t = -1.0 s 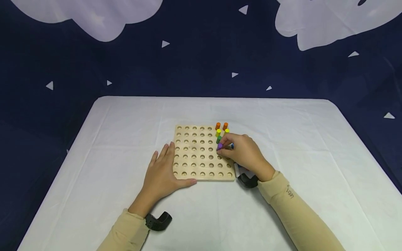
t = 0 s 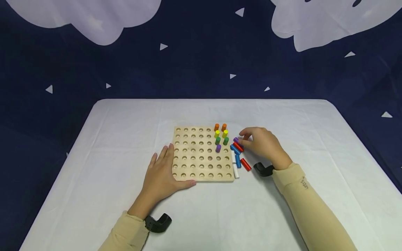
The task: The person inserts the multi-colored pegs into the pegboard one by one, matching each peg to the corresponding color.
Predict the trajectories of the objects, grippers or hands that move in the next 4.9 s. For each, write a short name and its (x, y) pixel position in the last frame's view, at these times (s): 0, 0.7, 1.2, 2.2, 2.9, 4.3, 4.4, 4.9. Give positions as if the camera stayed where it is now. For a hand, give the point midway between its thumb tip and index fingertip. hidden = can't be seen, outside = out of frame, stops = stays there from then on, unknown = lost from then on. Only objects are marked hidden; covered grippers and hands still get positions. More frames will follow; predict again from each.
purple peg: (237, 140) (246, 145) (243, 138) (227, 148) stops
red peg: (246, 165) (246, 165) (246, 165) (246, 165) (246, 165) (245, 155) (244, 155) (224, 156)
right hand: (240, 140) (247, 148) (243, 143) (226, 152) (233, 151) (245, 160) (243, 159) (224, 160)

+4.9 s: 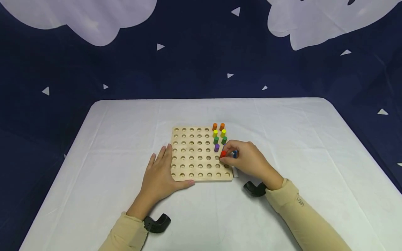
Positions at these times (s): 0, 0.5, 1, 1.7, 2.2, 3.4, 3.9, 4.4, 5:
red peg: (237, 146) (237, 146) (237, 146) (237, 146) (237, 146) (248, 152) (246, 146) (243, 142) (231, 150)
right hand: (223, 159) (218, 159) (218, 159) (225, 156) (242, 145) (249, 154) (247, 149) (243, 147) (231, 153)

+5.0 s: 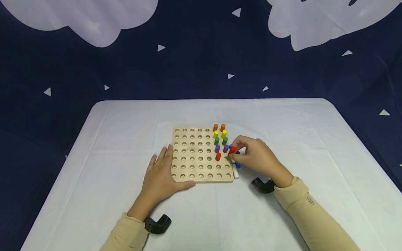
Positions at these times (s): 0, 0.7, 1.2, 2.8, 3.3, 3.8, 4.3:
blue peg: (235, 150) (235, 150) (235, 150) (244, 150) (245, 148) (238, 153) (225, 161)
right hand: (232, 154) (227, 159) (227, 161) (245, 151) (246, 152) (237, 157) (225, 165)

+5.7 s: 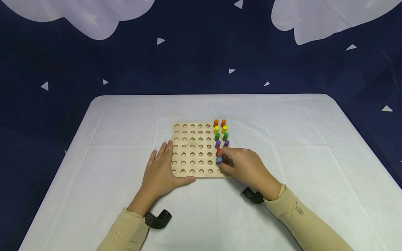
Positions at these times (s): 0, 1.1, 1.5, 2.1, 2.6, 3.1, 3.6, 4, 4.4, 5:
blue peg: (241, 159) (241, 159) (241, 156) (245, 159) (244, 155) (239, 153) (232, 156) (230, 159) stops
right hand: (220, 164) (236, 148) (241, 154) (245, 164) (244, 159) (238, 156) (232, 160) (229, 164) (228, 165) (235, 165)

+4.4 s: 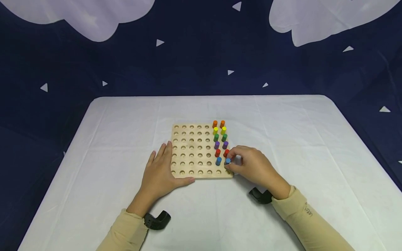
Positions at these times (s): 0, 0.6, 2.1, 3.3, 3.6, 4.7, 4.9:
white peg: (235, 168) (235, 168) (244, 156) (220, 168) stops
right hand: (227, 166) (234, 166) (246, 159) (220, 173) (220, 173) (234, 152) (233, 154)

